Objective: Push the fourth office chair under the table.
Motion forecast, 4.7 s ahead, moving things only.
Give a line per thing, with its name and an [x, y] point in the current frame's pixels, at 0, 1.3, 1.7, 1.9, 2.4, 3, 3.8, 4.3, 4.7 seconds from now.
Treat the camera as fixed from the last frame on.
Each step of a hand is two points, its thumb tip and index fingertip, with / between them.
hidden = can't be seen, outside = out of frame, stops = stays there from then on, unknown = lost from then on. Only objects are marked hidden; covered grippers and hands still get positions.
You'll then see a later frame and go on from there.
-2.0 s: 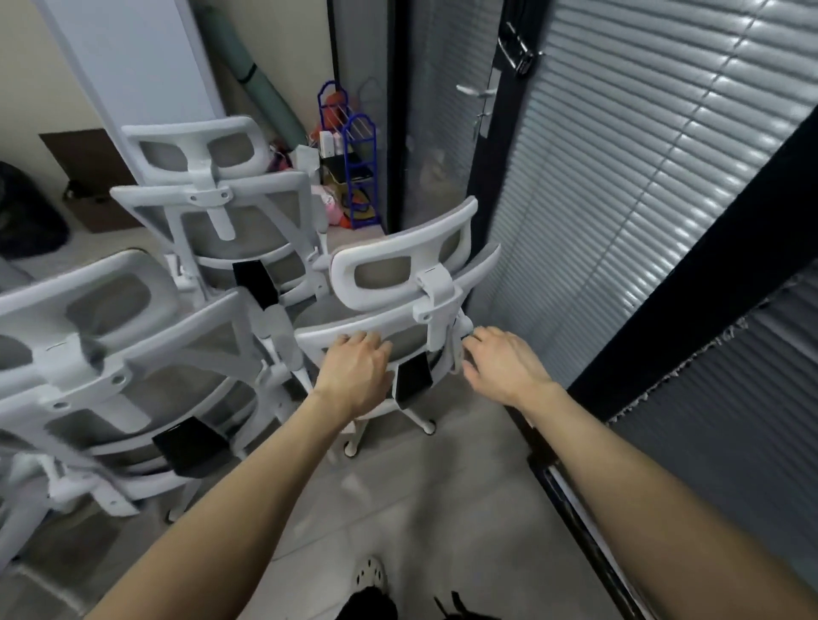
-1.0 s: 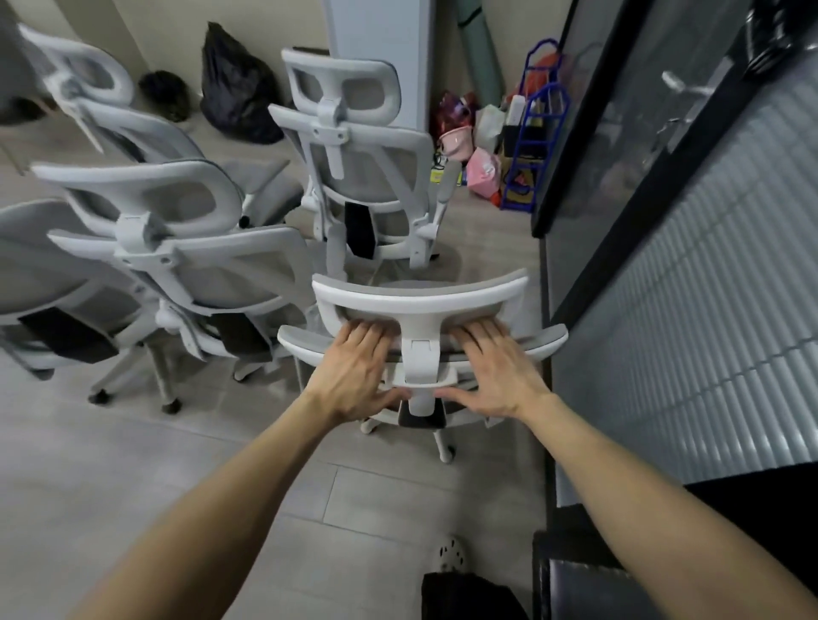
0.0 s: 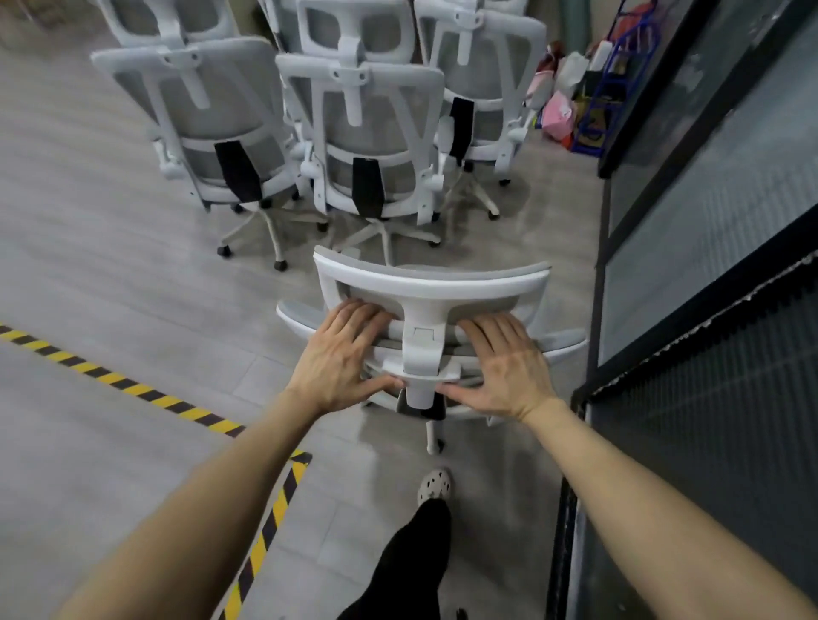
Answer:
left hand: [404, 378]/[383, 313] outside unknown
right hand: [442, 381]/[467, 324] outside unknown

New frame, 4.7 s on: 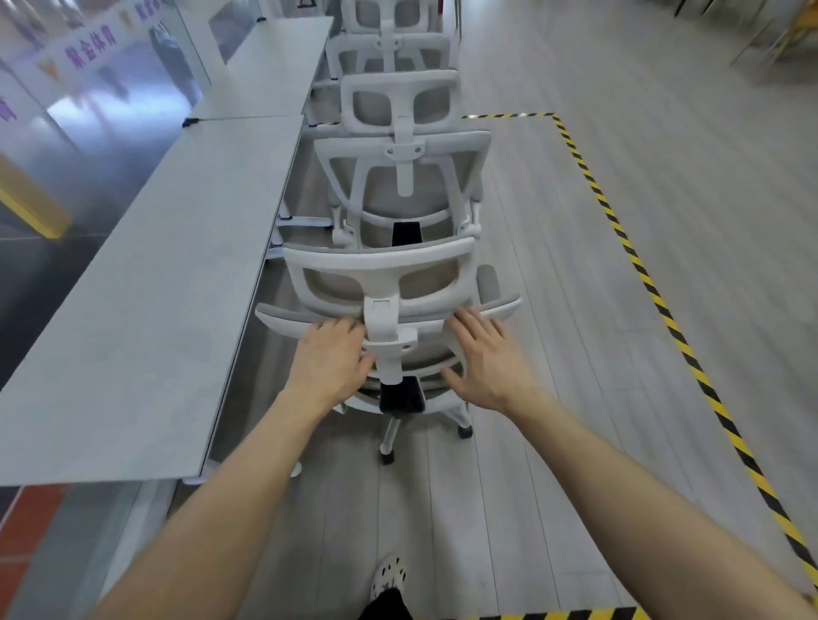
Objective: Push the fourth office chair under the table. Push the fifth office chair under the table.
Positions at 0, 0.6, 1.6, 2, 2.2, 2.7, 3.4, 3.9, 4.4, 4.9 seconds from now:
white mesh office chair: [390, 335] [365, 336] stops
left hand: [376, 350]/[361, 335] outside/[811, 500] outside outside outside outside outside outside outside outside
right hand: [442, 367]/[450, 321] outside outside outside outside outside outside outside outside outside

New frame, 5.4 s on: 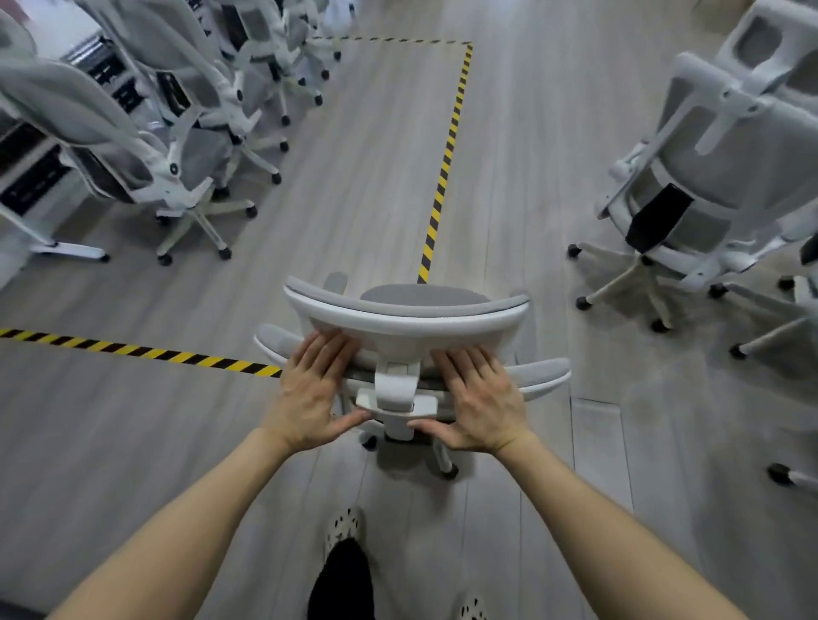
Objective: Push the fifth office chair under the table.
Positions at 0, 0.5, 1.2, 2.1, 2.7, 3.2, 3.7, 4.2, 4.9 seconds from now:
white mesh office chair: [403, 371] [351, 289] [339, 176] [362, 80] [387, 39] [399, 16] [404, 3] outside outside
left hand: [372, 401]/[351, 338] [269, 271]/[261, 227] [270, 111]/[265, 86] outside outside outside outside outside outside
right hand: [415, 411]/[449, 347] [304, 278]/[336, 235] [293, 114]/[315, 90] outside outside outside outside outside outside

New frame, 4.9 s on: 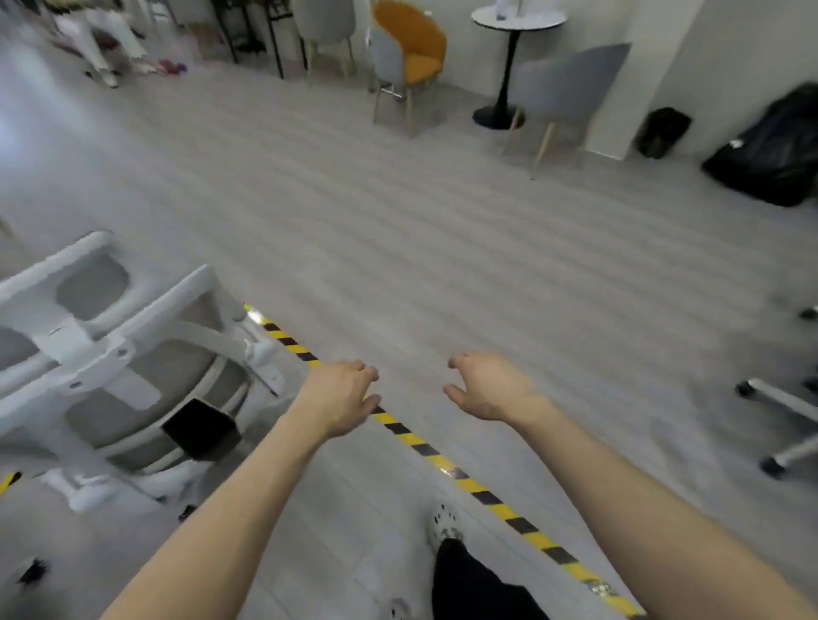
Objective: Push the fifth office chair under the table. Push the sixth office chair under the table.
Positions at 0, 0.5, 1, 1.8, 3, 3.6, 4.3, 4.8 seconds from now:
white mesh office chair: [786, 415] [786, 415] [786, 415] outside outside hidden hidden hidden
left hand: [381, 390]/[375, 374] [790, 397]/[772, 377] outside outside outside unknown
right hand: [446, 382]/[457, 368] outside outside outside outside unknown

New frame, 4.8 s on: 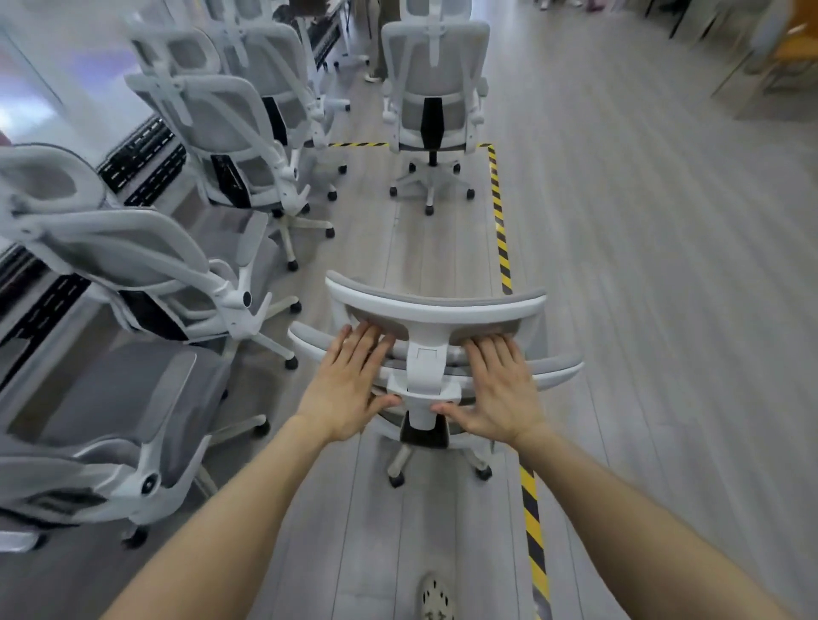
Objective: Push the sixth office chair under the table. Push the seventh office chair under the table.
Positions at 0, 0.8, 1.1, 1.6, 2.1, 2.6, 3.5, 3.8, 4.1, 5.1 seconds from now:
white mesh office chair: [428, 364] [425, 204] [430, 176] [435, 143] [436, 133] [437, 129] hidden hidden hidden hidden
left hand: [402, 392]/[383, 335] [401, 189]/[391, 165] [411, 156]/[401, 132] [424, 112]/[412, 95] [424, 97]/[412, 81] [425, 94]/[421, 83] [738, 238]/[757, 233] outside outside outside
right hand: [435, 398]/[472, 341] [425, 191]/[444, 162] [434, 158]/[451, 133] [443, 114]/[455, 93] [442, 96]/[455, 77] [449, 87]/[464, 75] [790, 277]/outside outside outside outside

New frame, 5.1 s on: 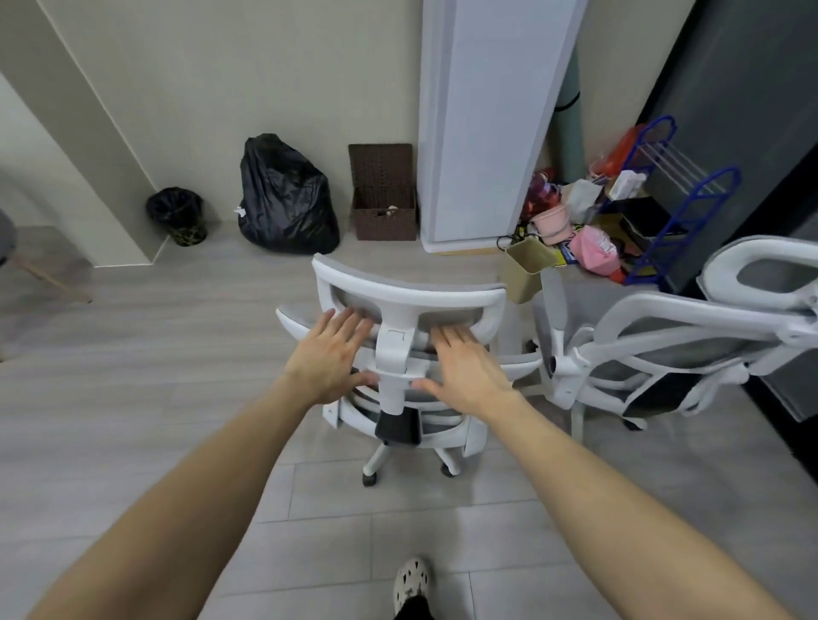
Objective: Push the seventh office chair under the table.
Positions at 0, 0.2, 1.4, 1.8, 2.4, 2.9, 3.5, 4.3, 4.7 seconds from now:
white mesh office chair: [399, 358] [399, 363] outside outside outside outside hidden hidden hidden
left hand: [383, 373]/[366, 315] [383, 380]/[367, 326] outside outside unknown
right hand: [411, 378]/[436, 325] [414, 384]/[437, 336] outside outside outside unknown

